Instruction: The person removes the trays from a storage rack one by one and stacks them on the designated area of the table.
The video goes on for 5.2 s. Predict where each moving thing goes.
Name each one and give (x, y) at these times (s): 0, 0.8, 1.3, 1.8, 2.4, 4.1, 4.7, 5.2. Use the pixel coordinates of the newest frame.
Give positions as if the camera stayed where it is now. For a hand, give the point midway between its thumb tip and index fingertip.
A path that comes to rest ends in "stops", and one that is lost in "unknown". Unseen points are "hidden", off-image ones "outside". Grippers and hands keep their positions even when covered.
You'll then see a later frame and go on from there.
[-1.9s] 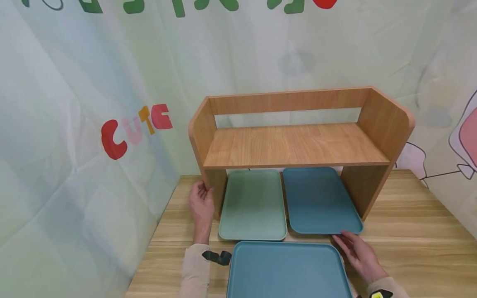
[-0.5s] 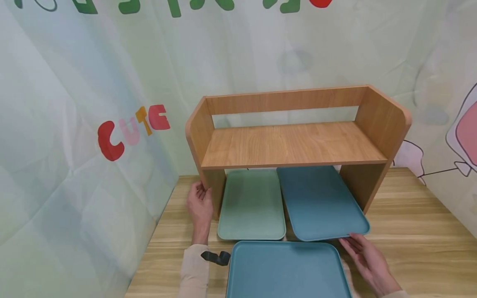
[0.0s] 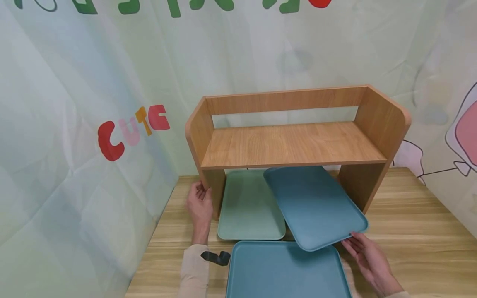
blue plastic tray: (314, 204) (301, 215) (295, 226) (289, 242) (288, 256) (291, 273) stops
right hand: (340, 230) (337, 231) (334, 230) (331, 233) (327, 239) (327, 252) (325, 254) (327, 259)

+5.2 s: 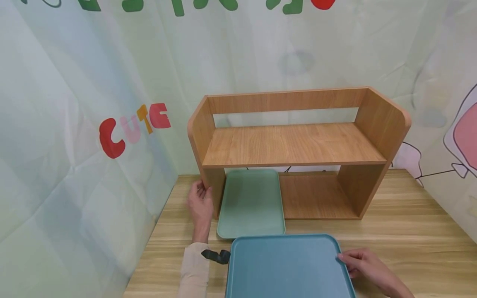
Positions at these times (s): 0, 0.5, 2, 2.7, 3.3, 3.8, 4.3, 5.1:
right hand: (327, 258) (331, 261) (332, 262) (331, 237) (318, 221) (306, 216) (292, 214) (278, 216)

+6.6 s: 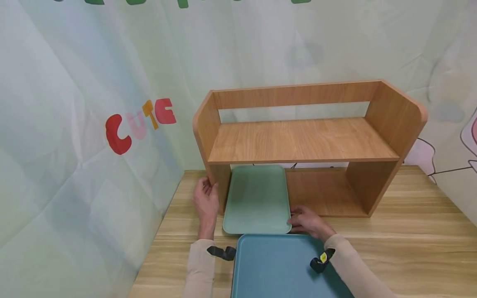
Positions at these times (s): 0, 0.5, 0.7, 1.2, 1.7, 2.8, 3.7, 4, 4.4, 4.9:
light green plastic tray: (258, 199) (259, 197) (260, 196) (262, 195) (269, 196) (288, 204) (290, 215) (289, 220) (288, 228) (287, 238)
right hand: (280, 215) (281, 208) (282, 206) (285, 204) (295, 203) (318, 207) (322, 210) (323, 211) (321, 213) (320, 215)

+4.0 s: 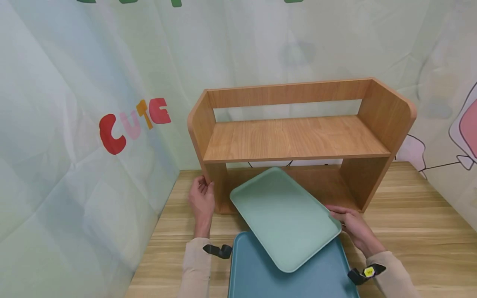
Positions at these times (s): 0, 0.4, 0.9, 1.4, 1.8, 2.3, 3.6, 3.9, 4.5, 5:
light green plastic tray: (285, 217) (284, 225) (283, 235) (283, 244) (283, 248) (286, 254) (290, 262) (290, 263) (292, 266) (294, 268)
right hand: (317, 208) (316, 210) (315, 212) (314, 214) (313, 214) (310, 215) (308, 218) stops

